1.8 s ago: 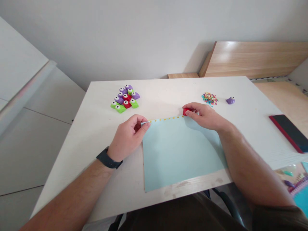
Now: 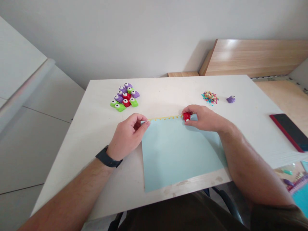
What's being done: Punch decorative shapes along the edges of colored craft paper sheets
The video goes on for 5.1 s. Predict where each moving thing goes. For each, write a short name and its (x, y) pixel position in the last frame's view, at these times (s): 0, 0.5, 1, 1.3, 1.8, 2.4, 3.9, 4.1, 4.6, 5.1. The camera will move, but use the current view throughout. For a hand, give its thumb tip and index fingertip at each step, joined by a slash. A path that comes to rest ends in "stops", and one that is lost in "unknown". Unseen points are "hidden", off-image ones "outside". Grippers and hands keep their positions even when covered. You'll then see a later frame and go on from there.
left hand: (150, 123)/(147, 123) (149, 123)/(146, 123) (149, 123)/(146, 123) (150, 123)/(146, 123) (161, 125)/(158, 119) (178, 119)/(176, 117) (176, 120)/(178, 122) stops
right hand: (187, 122)/(183, 117) (186, 122)/(183, 118) (185, 122)/(183, 119) (185, 122)/(183, 119) (185, 123)/(183, 118) (185, 123)/(183, 118) (182, 116)/(180, 117) stops

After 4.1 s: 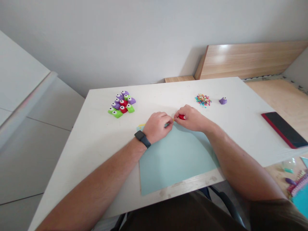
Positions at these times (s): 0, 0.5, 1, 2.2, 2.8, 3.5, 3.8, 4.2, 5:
red craft paper punch: (182, 117) (181, 116) (181, 116) (213, 96) (183, 111) (181, 114) (181, 115) (180, 117) (180, 119)
right hand: (177, 119)/(176, 121) (178, 118)/(177, 121) (178, 118)/(177, 120) (208, 96)/(205, 98) (182, 117)/(179, 109) (179, 117)/(174, 112) (179, 117)/(174, 115) (179, 122)/(173, 117) (179, 125)/(177, 120)

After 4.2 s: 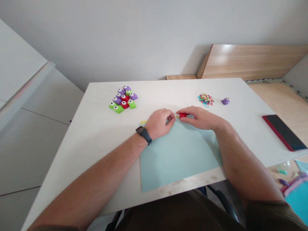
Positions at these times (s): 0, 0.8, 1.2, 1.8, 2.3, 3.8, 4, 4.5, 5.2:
red craft paper punch: (183, 116) (183, 117) (183, 117) (183, 118) (182, 117) (186, 107) (188, 105) (189, 106) (202, 101)
right hand: (182, 120)/(176, 115) (181, 123)/(179, 118) (180, 123)/(180, 119) (180, 123)/(180, 120) (180, 123)/(179, 119) (184, 110)/(181, 107) (186, 107)/(184, 106) (190, 104)/(187, 106) (198, 105)/(199, 101)

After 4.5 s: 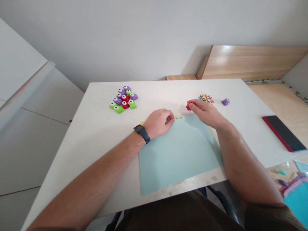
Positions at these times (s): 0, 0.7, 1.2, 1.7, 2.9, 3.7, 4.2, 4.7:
red craft paper punch: (190, 107) (202, 101) (203, 101) (203, 101) (202, 100) (195, 105) (197, 104) (200, 103)
right hand: (190, 105)/(187, 106) (198, 105)/(200, 101) (199, 106)/(201, 102) (199, 104)/(202, 103) (204, 96)/(203, 101) (198, 95)/(191, 108) (200, 95)/(191, 106) (202, 95)/(197, 103)

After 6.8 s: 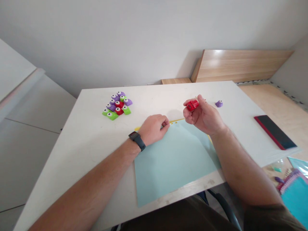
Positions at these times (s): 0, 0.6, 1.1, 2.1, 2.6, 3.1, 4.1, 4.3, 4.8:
red craft paper punch: (193, 105) (188, 108) (183, 113) (181, 117) (182, 120) (182, 121) stops
right hand: (202, 92)/(187, 106) (194, 101)/(186, 107) (181, 118)/(179, 112) (180, 122)/(177, 117) (181, 125)/(177, 118) (181, 126)/(177, 120) (181, 128)/(178, 121) stops

